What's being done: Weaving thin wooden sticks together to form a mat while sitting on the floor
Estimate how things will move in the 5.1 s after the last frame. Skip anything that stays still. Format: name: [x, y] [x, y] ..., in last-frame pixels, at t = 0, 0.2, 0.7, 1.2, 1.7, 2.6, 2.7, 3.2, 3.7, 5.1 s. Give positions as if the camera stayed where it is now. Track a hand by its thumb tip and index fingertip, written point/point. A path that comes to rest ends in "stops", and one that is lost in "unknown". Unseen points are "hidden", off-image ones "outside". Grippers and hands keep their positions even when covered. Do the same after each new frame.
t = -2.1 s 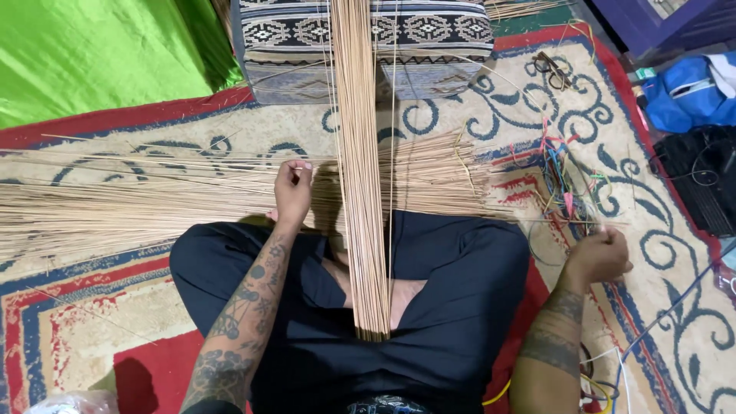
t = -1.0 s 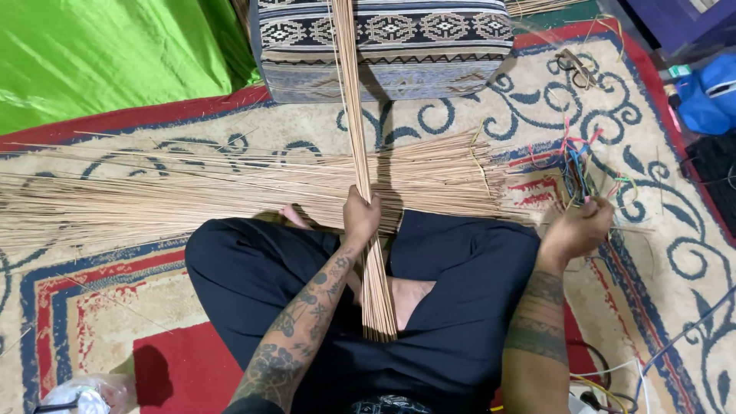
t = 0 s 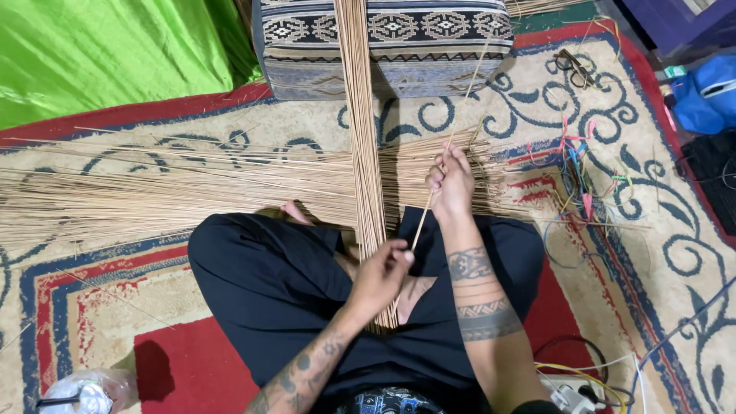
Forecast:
single thin wooden stick: [453, 132] [457, 148] [487, 141] [511, 185] [407, 190] [383, 189] [380, 191] [375, 196] [370, 198] [305, 260]
left hand: [408, 258]/[408, 248] [386, 291]/[398, 292] [395, 316]/[391, 278] [327, 207]/[320, 201] [240, 166]/[235, 159] [255, 163]/[255, 172] [274, 168]/[274, 170] [250, 170]/[257, 167] [238, 176]/[245, 168] [236, 174]/[244, 167]
right hand: [446, 152]/[444, 143] [456, 142]/[458, 136] [456, 189]/[462, 180] [462, 187]/[461, 184] [459, 196]/[453, 193] [442, 201]/[439, 197] [438, 203]/[436, 199] [436, 208]/[430, 203] [431, 208]/[425, 205] [318, 326]/[303, 313]

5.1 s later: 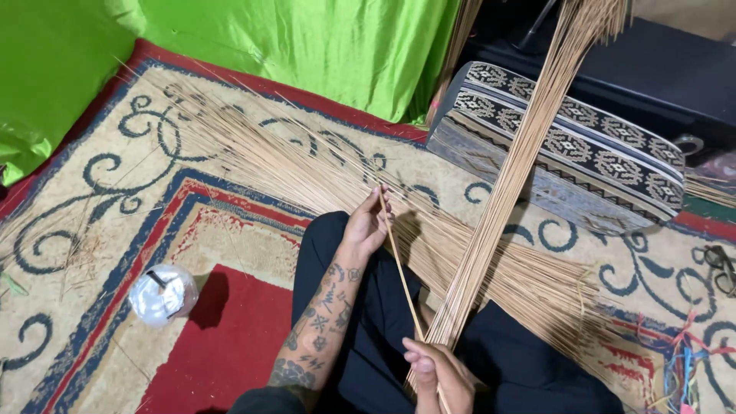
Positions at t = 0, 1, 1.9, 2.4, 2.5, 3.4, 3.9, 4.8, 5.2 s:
single thin wooden stick: [407, 293] [434, 304] [432, 327] [432, 327] [429, 324] [423, 326] [453, 320] [462, 255] [454, 247]
left hand: [378, 189]/[387, 187] [401, 198]/[403, 200] [417, 255]/[428, 248] [417, 258]/[426, 253] [411, 249]/[413, 248] [409, 242]/[420, 239] [414, 250]/[417, 246] [410, 202]/[413, 202] [402, 198]/[404, 198]
right hand: [424, 363]/[404, 341] [435, 359]/[427, 338] [433, 373]/[416, 342] [439, 372]/[419, 336] [438, 370]/[421, 335] [421, 352]/[407, 327] [418, 274]/[417, 265] [539, 318]/[527, 310] [543, 319]/[534, 309]

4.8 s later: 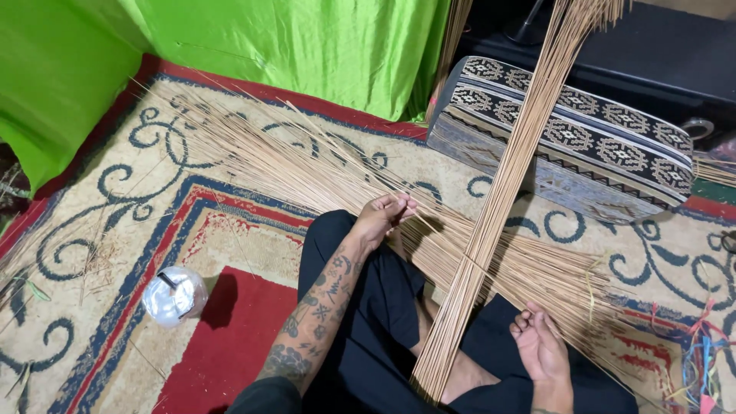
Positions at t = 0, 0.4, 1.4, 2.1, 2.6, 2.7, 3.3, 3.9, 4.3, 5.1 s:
single thin wooden stick: [460, 252] [452, 244] [452, 249] [426, 219] [425, 223] [369, 197] [328, 157] [667, 189] outside [649, 275]
left hand: [405, 201]/[409, 201] [398, 198]/[400, 198] [394, 201]/[400, 199] [396, 195]/[396, 201] [409, 207]/[411, 205] [418, 219]/[424, 215] [371, 186]/[371, 177] [379, 194]/[390, 186] [391, 197]/[401, 199] [519, 335]/[515, 324]
right hand: [541, 312]/[529, 305] [546, 313]/[537, 303] [546, 314]/[543, 309] [566, 314]/[565, 316] [543, 310]/[541, 309] [528, 310]/[523, 305] [484, 314]/[485, 306] [580, 327]/[575, 323] [566, 318]/[563, 312] [529, 317]/[535, 319]

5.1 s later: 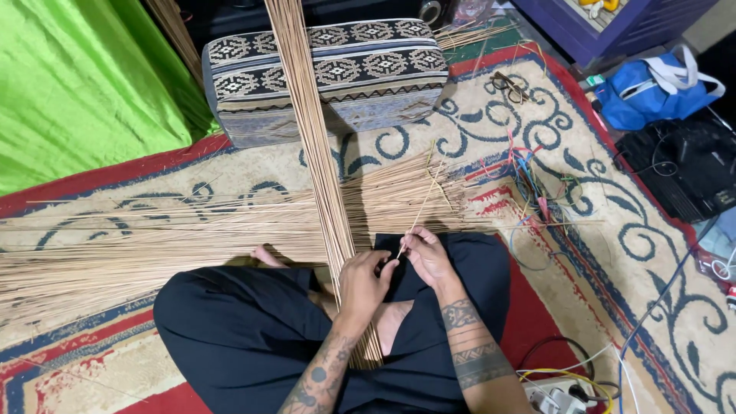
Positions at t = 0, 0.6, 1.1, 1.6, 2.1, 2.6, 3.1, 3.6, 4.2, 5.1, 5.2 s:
single thin wooden stick: [450, 149] [447, 137] [441, 141] [444, 139] [443, 138] [449, 139] [468, 150] [454, 215] [395, 236] [376, 245] [343, 256]
left hand: [396, 262]/[389, 255] [392, 266]/[390, 261] [383, 267]/[380, 274] [387, 271]/[386, 278] [386, 274]/[383, 267] [372, 273]/[373, 290] [377, 275]/[375, 265] [259, 274]/[258, 274] [241, 264]/[241, 263] [274, 266]/[272, 253] [299, 267]/[304, 259]
right hand: [404, 237]/[409, 235] [396, 242]/[401, 241] [402, 232]/[396, 238] [399, 233]/[393, 237] [411, 229]/[395, 225] [405, 233]/[395, 228] [401, 237]/[400, 238] [408, 232]/[409, 232] [405, 231]/[396, 229] [405, 233]/[396, 234] [401, 235]/[392, 236]

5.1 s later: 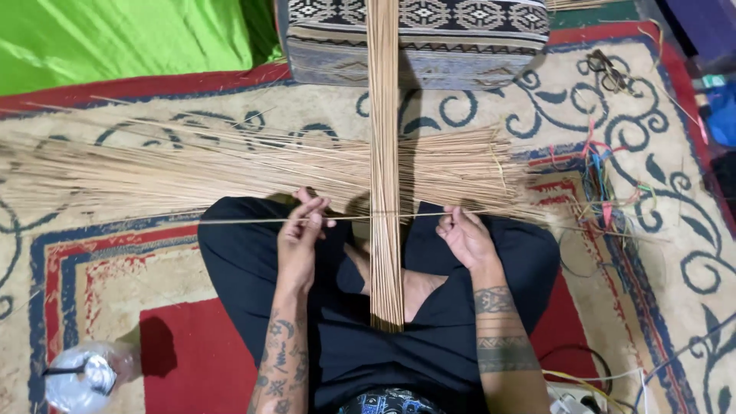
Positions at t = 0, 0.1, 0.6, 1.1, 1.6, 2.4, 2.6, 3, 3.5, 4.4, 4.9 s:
single thin wooden stick: [425, 215] [388, 218] [372, 213] [315, 214] [211, 179] [444, 122] [401, 132] [394, 150] hidden hidden hidden
single thin wooden stick: hidden hidden hidden hidden hidden hidden hidden hidden [338, 167] [334, 194] [337, 191]
left hand: [321, 213]/[319, 199] [345, 220]/[352, 212] [323, 214]/[329, 208] [272, 213]/[281, 210] [136, 167]/[146, 155] [278, 171]/[278, 169] [350, 210]/[349, 204] [362, 222]/[364, 218] [370, 231]/[366, 229] [398, 237]/[378, 195] [361, 164]/[356, 158]
right hand: [456, 209]/[445, 207] [451, 210]/[441, 209] [455, 204]/[447, 202] [492, 196]/[530, 200] [432, 213]/[429, 217] [436, 197]/[438, 179] [399, 225]/[400, 207] [390, 249]/[393, 232] [416, 197]/[410, 189] [439, 199]/[436, 193] [434, 197]/[424, 197]

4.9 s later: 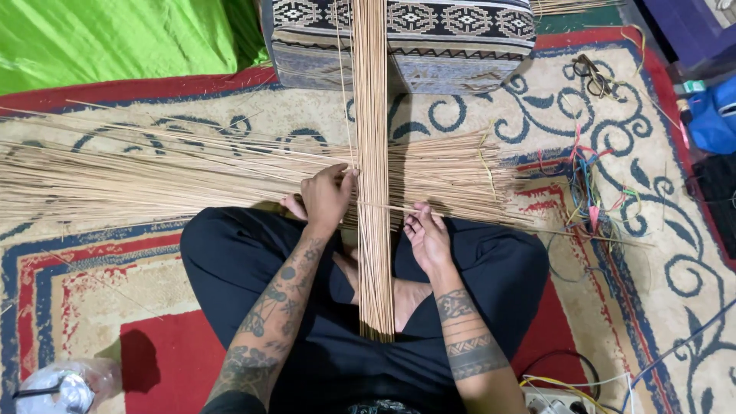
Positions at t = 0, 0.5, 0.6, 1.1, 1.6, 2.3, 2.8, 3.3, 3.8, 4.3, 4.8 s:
single thin wooden stick: [328, 200] [329, 195] [329, 192] [332, 202] [334, 203] [326, 205] [331, 200] [331, 201] [344, 198] [386, 204] [444, 195]
left hand: [351, 173]/[346, 166] [358, 177]/[356, 167] [367, 182]/[368, 172] [417, 234]/[406, 196] [418, 235]/[401, 194] [414, 234]/[401, 195] [414, 238]/[403, 196] [410, 234]/[400, 194] [410, 233]/[396, 193] [346, 202]/[340, 207] [360, 203]/[358, 208]
right hand: [426, 205]/[416, 205] [427, 202]/[416, 203] [429, 203]/[419, 202] [415, 205]/[408, 210] [420, 200]/[413, 197] [424, 194]/[418, 200] [410, 196]/[406, 203] [422, 198]/[413, 196] [423, 198]/[415, 199] [428, 200]/[421, 201] [423, 195]/[416, 199]

